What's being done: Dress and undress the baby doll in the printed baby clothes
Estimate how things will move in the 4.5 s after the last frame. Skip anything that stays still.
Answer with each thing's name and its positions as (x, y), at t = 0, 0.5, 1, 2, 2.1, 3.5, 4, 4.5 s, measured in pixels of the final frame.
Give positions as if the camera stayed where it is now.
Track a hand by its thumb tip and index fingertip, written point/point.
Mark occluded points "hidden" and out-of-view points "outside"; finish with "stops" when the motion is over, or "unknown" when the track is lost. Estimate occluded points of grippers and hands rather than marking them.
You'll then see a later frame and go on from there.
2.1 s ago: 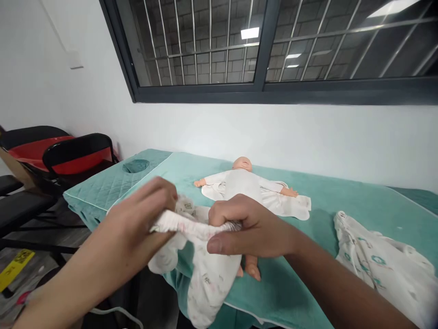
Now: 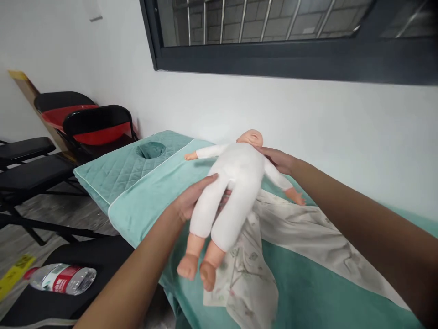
baby doll: (236, 178) (209, 175) stops
floral print baby pants: (245, 265) (245, 265) (232, 251) outside outside hidden hidden outside
cream baby shirt: (315, 236) (315, 236) (293, 225) (264, 271) (263, 281) hidden hidden hidden
left hand: (221, 174)/(233, 193) (189, 170)/(186, 168) (242, 219)/(244, 211) unknown
right hand: (255, 149)/(246, 153) (245, 162)/(246, 170) (306, 219)/(307, 218) unknown

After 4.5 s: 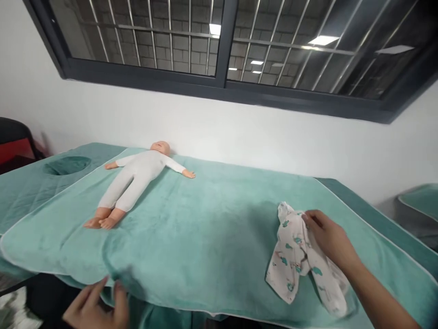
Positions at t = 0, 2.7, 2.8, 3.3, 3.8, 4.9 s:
teal print baby pants: (302, 251) (318, 244) stops
teal print baby shirt: hidden (208, 243) (207, 242) (204, 234) (219, 232) (233, 220)
right hand: (302, 215)/(303, 219) (206, 212)/(205, 212) (206, 209)/(207, 212) (216, 200)/(217, 204) (231, 218)/(230, 203) (289, 197)/(277, 188)

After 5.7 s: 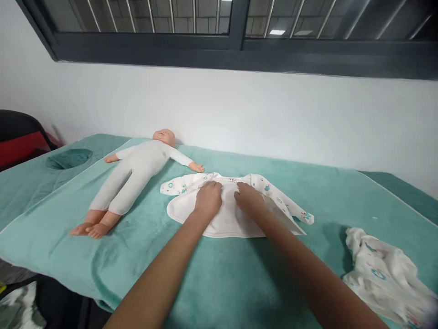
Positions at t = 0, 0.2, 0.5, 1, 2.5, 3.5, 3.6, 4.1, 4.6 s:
teal print baby shirt: (229, 207) (229, 206) (230, 199) (230, 198) (224, 199) stops
left hand: (215, 191)/(219, 190) (219, 187)/(216, 179) (219, 186)/(218, 171) (222, 182)/(218, 172) (164, 174)/(167, 169) (164, 175)/(168, 170) (163, 176)/(167, 169) (176, 183)/(173, 180) (172, 176)/(175, 182)
right hand: (239, 191)/(236, 189) (234, 186)/(237, 184) (238, 186)/(245, 169) (237, 185)/(245, 173) (207, 186)/(213, 176) (206, 176)/(203, 168) (207, 173)/(206, 165) (208, 174)/(209, 171) (201, 184)/(198, 175)

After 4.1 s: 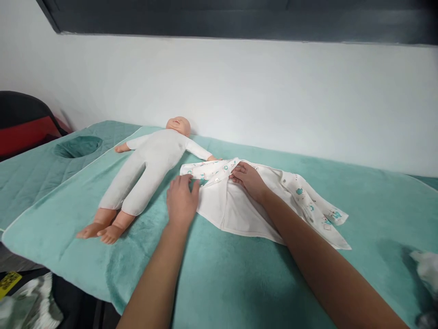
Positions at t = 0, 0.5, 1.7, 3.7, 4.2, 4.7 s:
left hand: (196, 181)/(193, 177) (197, 176)/(199, 182) (176, 186)/(177, 204) unknown
right hand: (232, 172)/(233, 168) (224, 184)/(219, 172) (260, 185)/(265, 176) (315, 192)/(312, 183) (347, 204)/(350, 198) (357, 193)/(349, 182)

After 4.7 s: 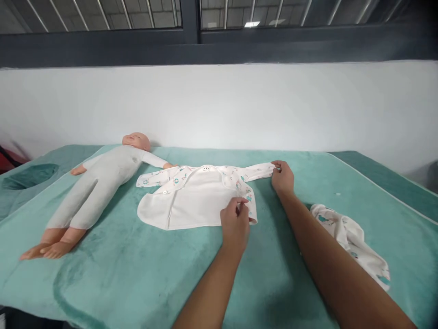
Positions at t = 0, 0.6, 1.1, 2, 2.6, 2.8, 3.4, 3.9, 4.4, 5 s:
left hand: (247, 208)/(252, 204) (246, 210)/(251, 210) (252, 215)/(259, 214) (265, 233)/(267, 234) (263, 229)/(269, 239) (260, 229)/(268, 239) (205, 183)/(206, 180) (202, 178)/(201, 172) (200, 177)/(197, 166) (200, 176)/(195, 166)
right hand: (277, 172)/(273, 165) (241, 179)/(238, 173) (257, 174)/(257, 170) (232, 194)/(235, 187) (249, 177)/(240, 171) (228, 192)/(221, 185) (215, 209)/(211, 191) (210, 199)/(214, 183) (206, 182)/(210, 174) (210, 178)/(217, 168)

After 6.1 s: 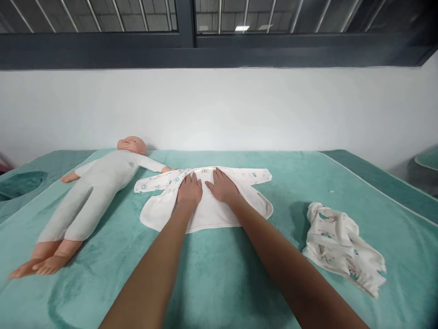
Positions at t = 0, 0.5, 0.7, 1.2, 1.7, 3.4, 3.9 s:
baby doll: (99, 181) (99, 181) (99, 181) (99, 181) (99, 181) (108, 163) (195, 186)
left hand: (199, 181)/(193, 173) (201, 191)/(195, 183) (204, 199)/(197, 190) (210, 229)/(204, 211) (199, 239)/(201, 219) (71, 174)/(97, 170) (178, 197)/(188, 181)
right hand: (207, 182)/(214, 171) (206, 192)/(213, 179) (209, 209)/(212, 192) (313, 250)/(317, 227) (323, 224)/(316, 212) (101, 120)/(115, 130) unknown

